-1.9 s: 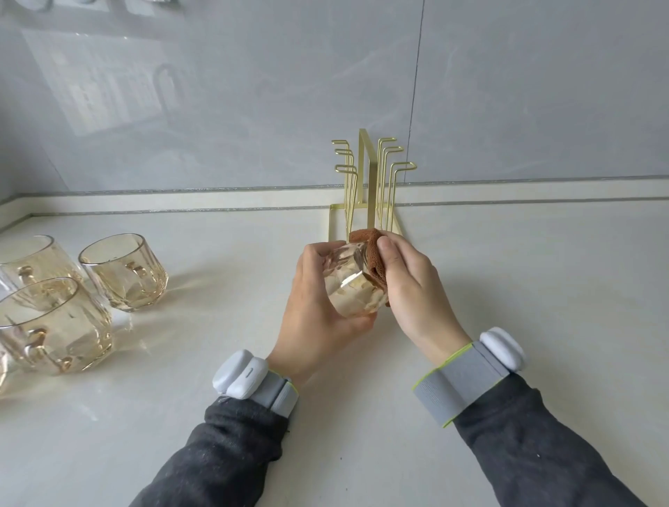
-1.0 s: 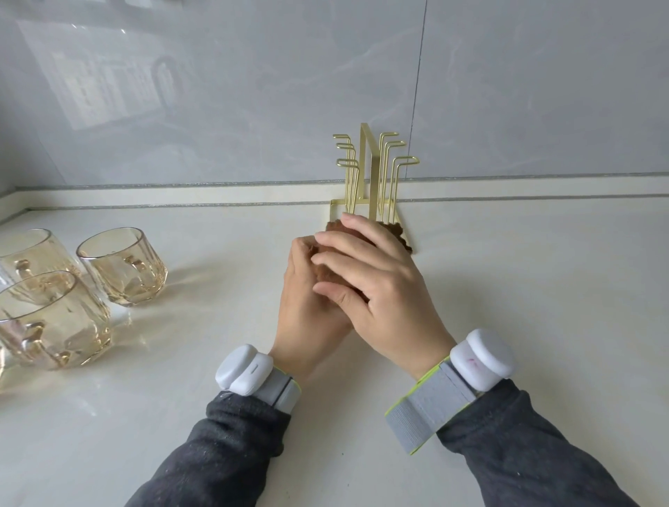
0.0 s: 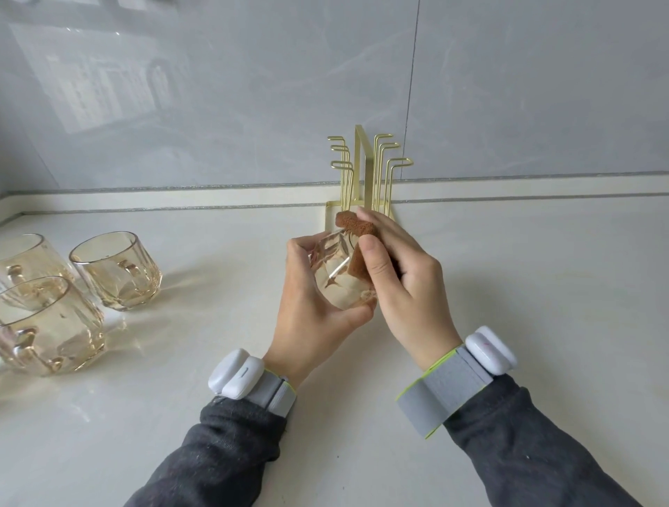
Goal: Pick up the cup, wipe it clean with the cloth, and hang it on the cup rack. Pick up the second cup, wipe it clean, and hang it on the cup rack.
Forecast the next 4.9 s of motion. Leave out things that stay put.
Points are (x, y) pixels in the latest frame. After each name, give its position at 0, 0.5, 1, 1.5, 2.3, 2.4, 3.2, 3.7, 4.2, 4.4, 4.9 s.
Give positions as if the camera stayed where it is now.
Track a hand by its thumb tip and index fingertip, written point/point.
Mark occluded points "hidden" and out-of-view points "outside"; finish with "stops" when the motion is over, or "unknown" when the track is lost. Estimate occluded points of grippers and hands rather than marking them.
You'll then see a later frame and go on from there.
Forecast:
amber faceted glass mug: (343, 269) (329, 266) (346, 272) (331, 259) (339, 223) (345, 213) (433, 115) (412, 140) (400, 183) (398, 186) (401, 176)
small brown cloth: (360, 243) (334, 261) (360, 248) (347, 261) hidden hidden hidden hidden hidden hidden (394, 260)
left hand: (378, 297)/(331, 244) (363, 286)/(324, 247) (382, 301)/(338, 249) (367, 287)/(319, 250) (375, 253)/(321, 202) (379, 246)/(330, 193) (447, 151)/(409, 80) (411, 158)/(385, 107) (402, 193)/(377, 153) (402, 195)/(377, 152) (353, 238)/(338, 212)
right hand: (368, 236)/(357, 213) (325, 264)/(333, 242) (357, 240)/(355, 215) (351, 259)/(346, 244) (390, 215)/(393, 213) (391, 205)/(388, 178) (493, 120)/(484, 124) (467, 147)/(454, 149) (445, 187)/(435, 189) (437, 187)/(437, 187) (388, 221)/(402, 222)

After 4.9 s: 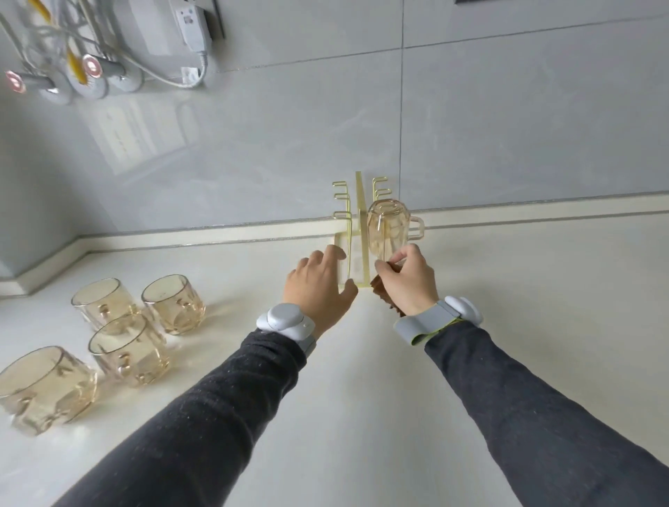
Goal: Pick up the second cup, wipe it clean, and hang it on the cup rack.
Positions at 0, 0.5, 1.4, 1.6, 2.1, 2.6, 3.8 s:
amber faceted glass mug: (130, 350) (130, 350) (136, 346) (152, 340) (279, 305) (324, 300) (333, 308)
small brown cloth: (385, 293) (251, 331) (225, 368) (247, 355) (325, 314) (345, 332) (325, 318)
left hand: (351, 277)/(339, 256) (191, 330)/(183, 322) (111, 360)/(138, 374) (120, 362)/(135, 385) (255, 323)/(251, 349) (323, 330)/(316, 342) (324, 282)/(349, 301)
right hand: (379, 262)/(390, 262) (222, 331)/(251, 295) (198, 380)/(221, 331) (236, 356)/(253, 314) (317, 280)/(332, 272) (317, 305)/(321, 310) (340, 325)/(335, 323)

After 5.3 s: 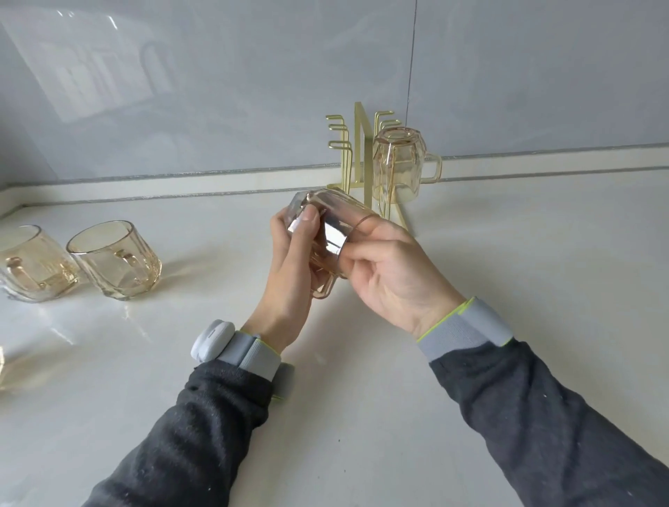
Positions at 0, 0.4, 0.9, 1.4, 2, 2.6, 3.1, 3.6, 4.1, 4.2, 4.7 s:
amber faceted glass mug: (330, 230) (337, 238) (336, 236) (335, 231) (346, 217) (333, 221) (296, 215) (290, 216) (296, 216) (297, 215) (310, 217)
small brown cloth: (324, 238) (330, 252) (331, 255) (331, 251) (343, 226) (333, 224) (349, 260) (363, 256) (372, 247) (354, 248) (343, 234)
left hand: (311, 207)/(315, 218) (321, 218)/(324, 219) (319, 216)/(320, 221) (318, 213)/(320, 214) (340, 229)/(347, 213) (355, 247)/(319, 202) (318, 228)/(273, 194) (316, 227)/(267, 194) (322, 231)/(269, 193) (323, 231)/(271, 194) (335, 237)/(291, 198)
right hand: (336, 259)/(313, 206) (354, 270)/(310, 241) (339, 263)/(305, 229) (338, 256)/(305, 227) (348, 248)/(335, 202) (342, 244)/(339, 211) (337, 240)/(325, 231) (365, 223)/(352, 234) (389, 213)/(382, 220) (359, 225)/(355, 222) (354, 242)/(327, 215)

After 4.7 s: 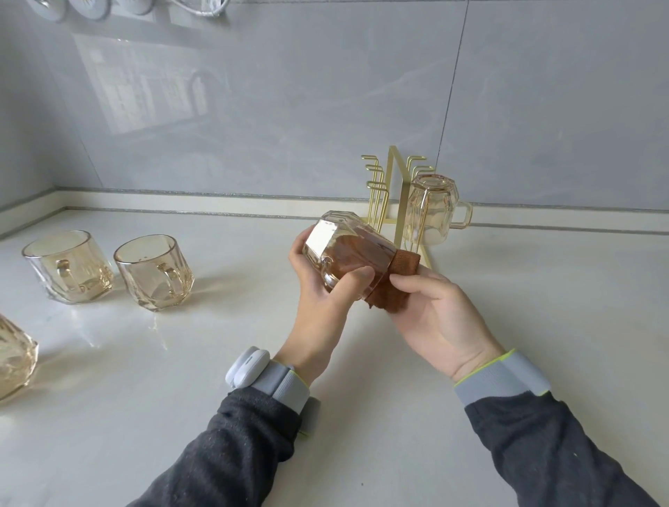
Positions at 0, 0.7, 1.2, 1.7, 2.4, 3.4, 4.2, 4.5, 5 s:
amber faceted glass mug: (349, 253) (367, 262) (353, 255) (348, 257) (366, 263) (372, 266) (368, 265) (371, 261) (362, 258)
small brown cloth: (378, 272) (372, 267) (373, 273) (369, 269) (370, 268) (375, 269) (365, 268) (371, 266) (373, 266)
left hand: (373, 275)/(330, 232) (378, 294)/(359, 244) (379, 289)/(335, 232) (369, 280)/(329, 233) (382, 287)/(349, 241) (382, 305)/(355, 236) (383, 270)/(360, 244) (381, 261)/(362, 240) (370, 259)/(347, 236)
right hand: (389, 282)/(363, 252) (382, 268)/(351, 243) (382, 274)/(362, 258) (388, 260)/(364, 247) (373, 276)/(355, 247) (375, 293)/(362, 254) (363, 304)/(346, 247) (375, 283)/(351, 239) (382, 273)/(355, 242)

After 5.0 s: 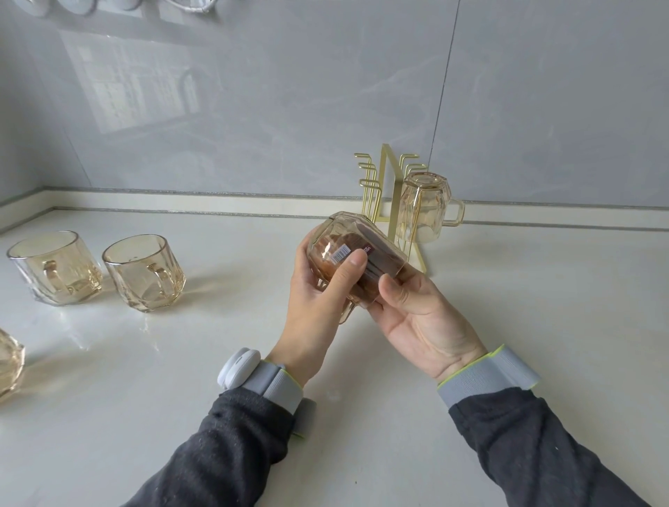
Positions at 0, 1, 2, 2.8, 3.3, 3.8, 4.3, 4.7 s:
small brown cloth: (366, 264) (368, 264) (377, 282) (368, 265) (354, 269) (363, 262) (368, 268) (375, 286)
left hand: (363, 257)/(340, 234) (370, 265)/(347, 239) (364, 254)/(321, 225) (373, 266)/(339, 235) (372, 259)/(356, 262) (369, 262)/(359, 252) (362, 258)/(338, 241) (368, 259)/(319, 227)
right hand: (374, 271)/(347, 240) (368, 282)/(345, 242) (366, 274)/(352, 253) (367, 290)/(346, 240) (351, 314)/(334, 265) (370, 274)/(345, 237) (373, 267)/(349, 239) (369, 277)/(352, 253)

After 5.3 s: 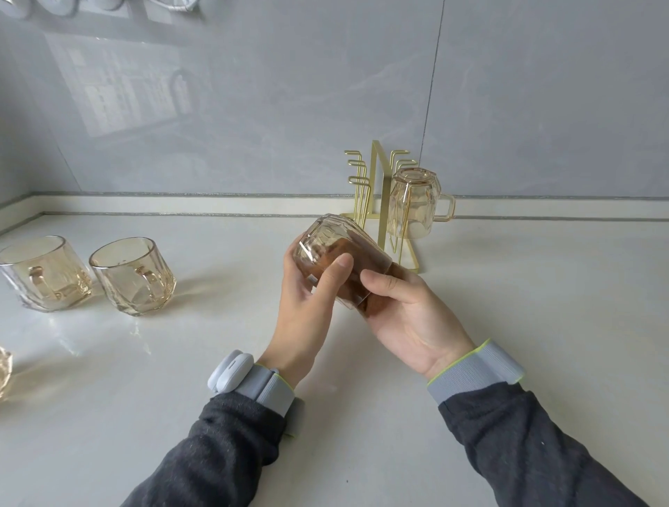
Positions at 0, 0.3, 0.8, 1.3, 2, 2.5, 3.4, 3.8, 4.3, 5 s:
small brown cloth: (358, 272) (352, 264) (353, 266) (367, 281) (353, 264) (346, 264) (356, 264) (361, 278) (358, 270) (351, 263)
left hand: (352, 262)/(325, 241) (354, 266)/(340, 248) (350, 259)/(322, 235) (349, 257)/(311, 232) (355, 264)/(330, 241) (360, 263)/(348, 259) (348, 264)/(345, 260) (351, 264)/(315, 225) (346, 264)/(333, 245) (347, 268)/(345, 255)
right hand: (355, 274)/(337, 241) (354, 276)/(332, 240) (359, 266)/(336, 239) (358, 271)/(341, 249) (350, 284)/(332, 240) (342, 305)/(326, 255) (361, 266)/(335, 234) (362, 274)/(344, 247) (355, 278)/(342, 248) (354, 270)/(334, 237)

